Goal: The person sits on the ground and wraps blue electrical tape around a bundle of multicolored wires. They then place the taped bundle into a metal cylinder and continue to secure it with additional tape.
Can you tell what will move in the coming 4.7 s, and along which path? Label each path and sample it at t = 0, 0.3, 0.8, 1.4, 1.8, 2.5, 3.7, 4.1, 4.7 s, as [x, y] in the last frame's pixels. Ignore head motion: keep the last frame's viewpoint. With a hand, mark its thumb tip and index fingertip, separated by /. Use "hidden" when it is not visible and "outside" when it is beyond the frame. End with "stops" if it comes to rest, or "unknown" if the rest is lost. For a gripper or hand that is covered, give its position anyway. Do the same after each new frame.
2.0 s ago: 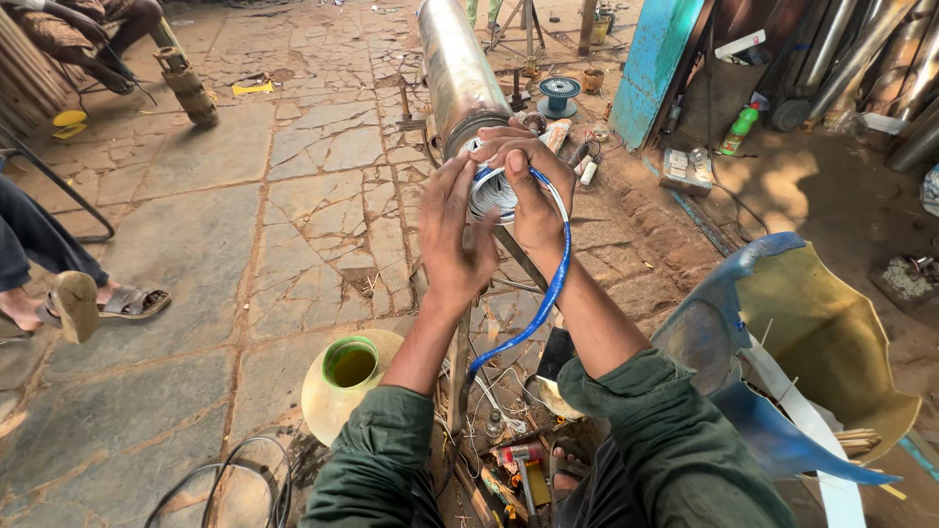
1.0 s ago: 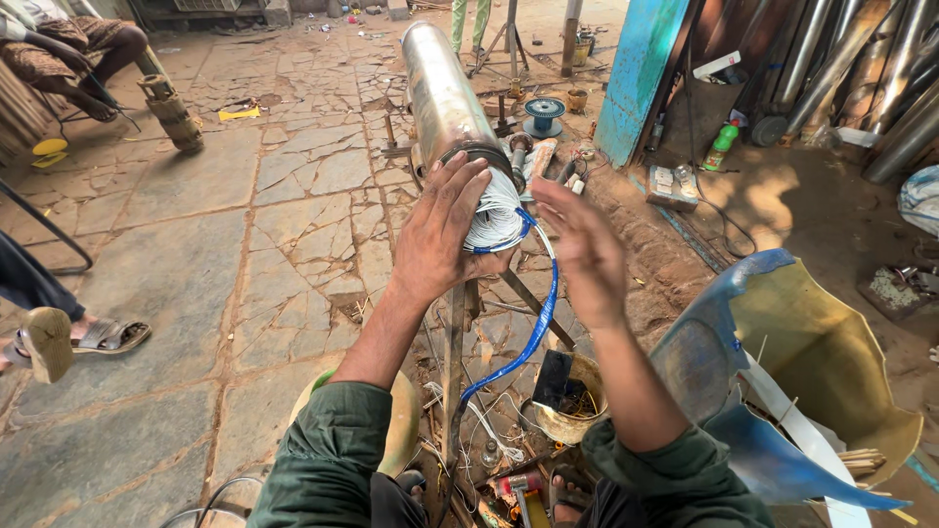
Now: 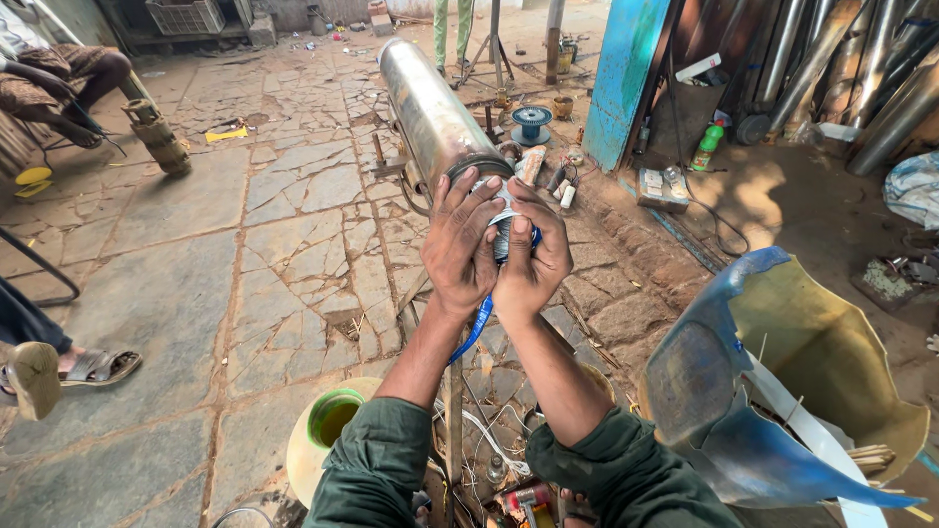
black cable with blue-taped end: [477, 330] [478, 330] [473, 339] [479, 359] [488, 361] [492, 343] [474, 353] [484, 350] [489, 328]
left hand: [492, 218]/[501, 199] [497, 222]/[508, 194] [494, 223]/[512, 202] [497, 238]/[494, 206] [508, 267]/[501, 234] [512, 240]/[512, 189] [486, 233]/[531, 196] [479, 235]/[522, 195] [469, 225]/[494, 204]
right hand: [520, 216]/[515, 202] [531, 226]/[524, 187] [530, 236]/[532, 203] [539, 227]/[535, 192] [538, 229]/[530, 191] [539, 234]/[530, 191] [525, 245]/[525, 211] [503, 230]/[532, 195] [493, 219]/[500, 165]

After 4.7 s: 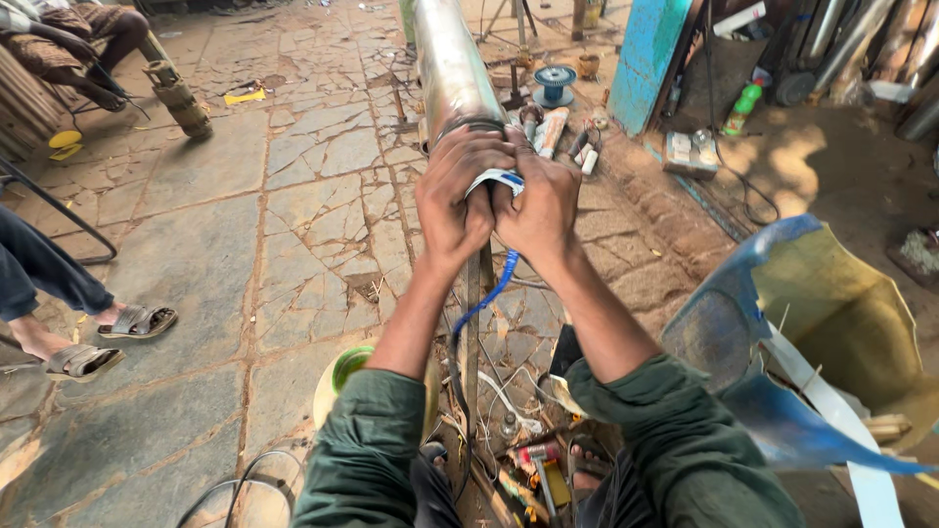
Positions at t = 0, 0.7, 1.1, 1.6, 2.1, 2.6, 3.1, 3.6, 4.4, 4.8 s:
black cable with blue-taped end: [499, 286] [524, 300] [516, 293] [518, 294] [526, 276] [533, 271] [543, 271] [539, 276] [481, 296] [525, 308]
left hand: [479, 183]/[504, 161] [486, 182]/[486, 156] [477, 183]/[487, 160] [475, 181]/[492, 168] [484, 179]/[498, 163] [495, 172]/[510, 155] [504, 166]/[512, 151] [508, 160]/[517, 142] [461, 300]/[459, 311] [478, 303]/[493, 316]
right hand: [505, 178]/[513, 122] [516, 176]/[514, 162] [520, 178]/[514, 160] [532, 206]/[527, 171] [545, 228]/[554, 191] [564, 195]/[559, 163] [546, 198]/[537, 171] [548, 189]/[543, 141] [548, 193]/[527, 160] [552, 194]/[530, 160]

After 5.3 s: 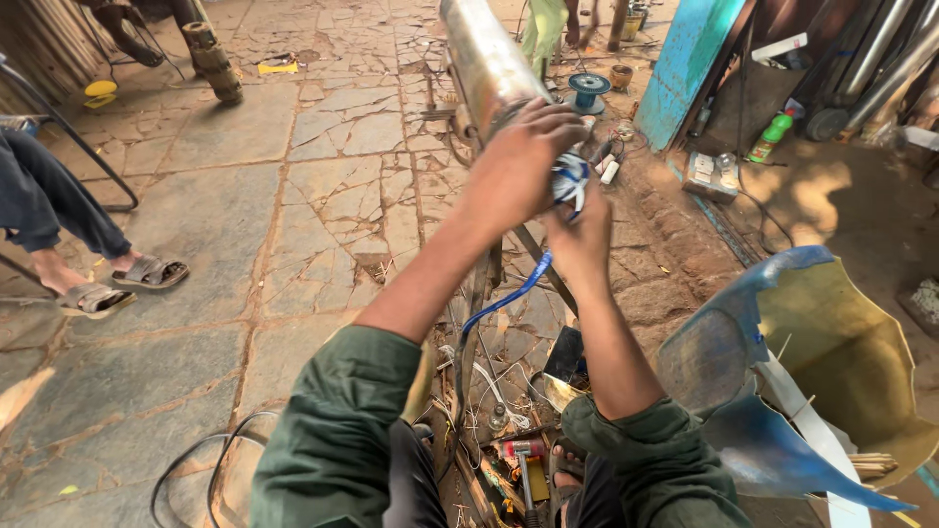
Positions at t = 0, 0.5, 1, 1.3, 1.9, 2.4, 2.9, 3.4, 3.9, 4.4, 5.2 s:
black cable with blue-taped end: [528, 285] [528, 280] [551, 236] [531, 273] [541, 275] [487, 281] [505, 269] [494, 264] [489, 276] [519, 272] [512, 261]
left hand: [557, 174]/[587, 133] [570, 171]/[585, 146] [506, 177]/[503, 132] [496, 164]/[487, 127] [526, 150]/[539, 125] [524, 152]/[536, 139] [519, 155]/[536, 138] [524, 151]/[541, 132] [524, 153]/[536, 137] [538, 152]/[550, 136] [535, 148]/[549, 129]
right hand: [545, 192]/[567, 157] [554, 160]/[560, 147] [530, 165]/[515, 85] [538, 196]/[572, 138] [558, 221]/[563, 194] [549, 207]/[568, 173] [557, 181]/[558, 137] [553, 174]/[554, 141] [534, 177]/[563, 132] [535, 158]/[558, 119] [559, 151]/[560, 117]

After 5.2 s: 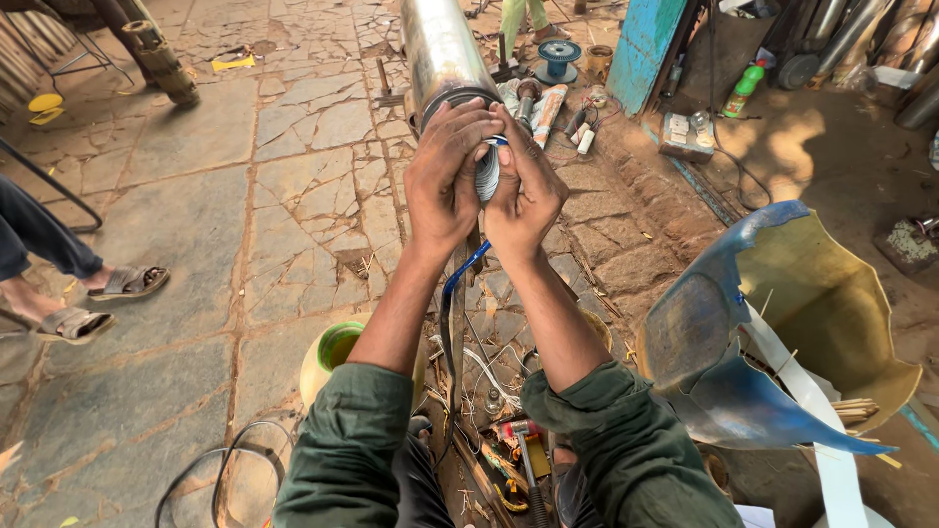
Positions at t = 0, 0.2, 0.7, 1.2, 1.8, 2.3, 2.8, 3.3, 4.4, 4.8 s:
black cable with blue-taped end: [471, 260] [474, 261] [472, 269] [439, 234] [448, 235] [436, 196] [441, 196] [432, 208] [372, 185] [374, 190]
left hand: [483, 144]/[494, 124] [431, 246]/[435, 237] [466, 275]/[467, 274] [412, 248]/[405, 251] [423, 249]/[420, 256] [382, 178]/[371, 171] [418, 141]/[424, 118] [395, 200]/[389, 179] [464, 146]/[475, 123] [471, 148]/[482, 129]
right hand: [508, 145]/[505, 111] [505, 145]/[500, 111] [501, 144]/[494, 113] [496, 150]/[495, 114] [489, 159]/[496, 111] [490, 158]/[490, 113] [479, 162]/[481, 119] [484, 166]/[489, 122] [493, 155]/[492, 129] [494, 164]/[497, 134]

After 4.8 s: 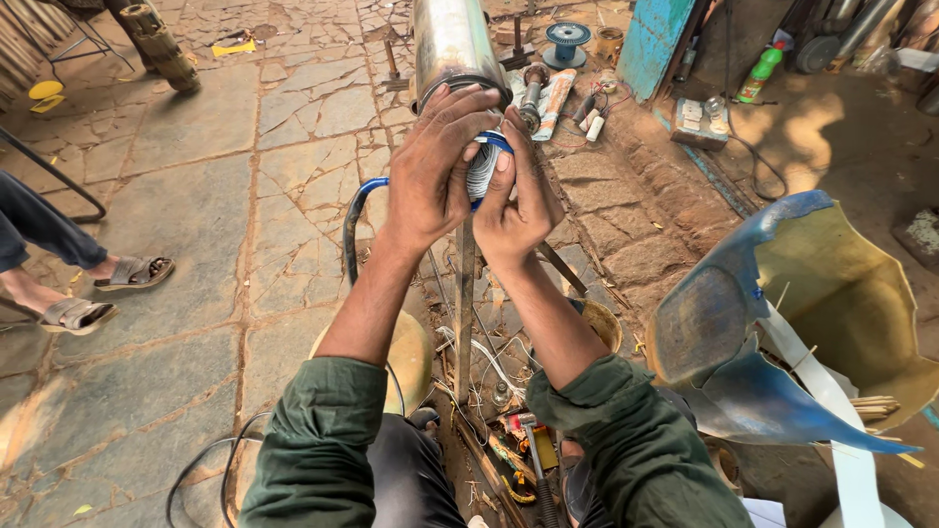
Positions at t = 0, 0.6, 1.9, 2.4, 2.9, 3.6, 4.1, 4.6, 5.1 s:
black cable with blue-taped end: [374, 183] [386, 185] hidden [376, 271] [376, 271] [376, 271] [376, 271] [450, 238] [536, 203]
thin white tie wire: hidden hidden hidden hidden hidden [605, 251] [641, 306] [668, 193] [667, 125]
right hand: [506, 153]/[509, 119] [495, 143]/[511, 117] [597, 272]/[601, 257] [536, 368]/[540, 360] [525, 330]/[527, 323] [596, 310]/[602, 281] [733, 222]/[727, 198] [647, 63]/[660, 42] [673, 154]/[674, 134]

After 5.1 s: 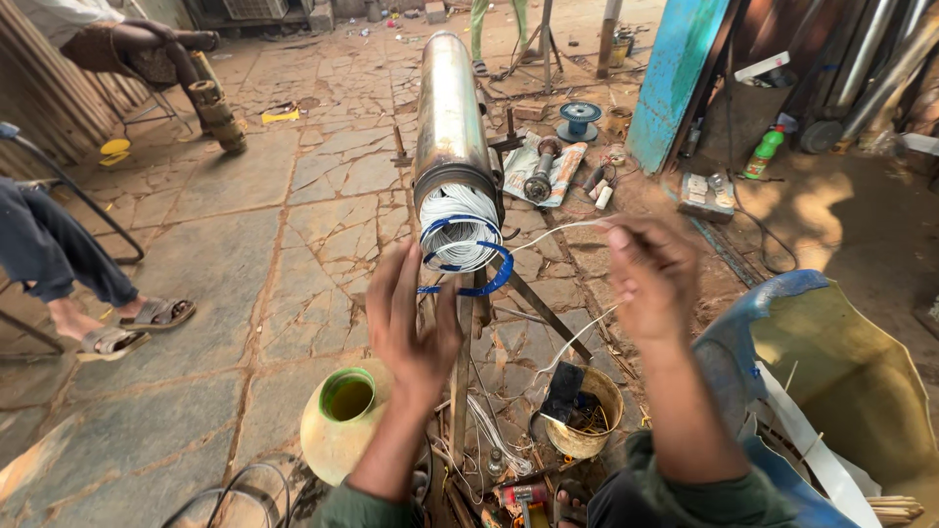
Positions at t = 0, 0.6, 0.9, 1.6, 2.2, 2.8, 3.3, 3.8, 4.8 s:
black cable with blue-taped end: [477, 290] [475, 278] [463, 274] [462, 249] [461, 251] [462, 252] [413, 296] stops
thin white tie wire: [605, 223] [528, 255] [514, 242] [520, 220] [523, 169] [513, 162] [504, 187] [490, 241] [473, 297]
left hand: [445, 280]/[415, 257] [420, 237]/[413, 220] [446, 208]/[451, 189] [437, 207]/[440, 199] [437, 208]/[438, 200] [438, 241]/[416, 210] [456, 253]/[455, 239] [441, 263]/[438, 258] [477, 315]/[484, 300]
right hand: [611, 249]/[612, 231] [496, 245]/[504, 222] [484, 238]/[493, 214] [528, 223]/[521, 207] [535, 175]/[541, 160] [527, 172]/[529, 156] [509, 184]/[513, 184] [482, 281]/[478, 248] [475, 277]/[460, 268]

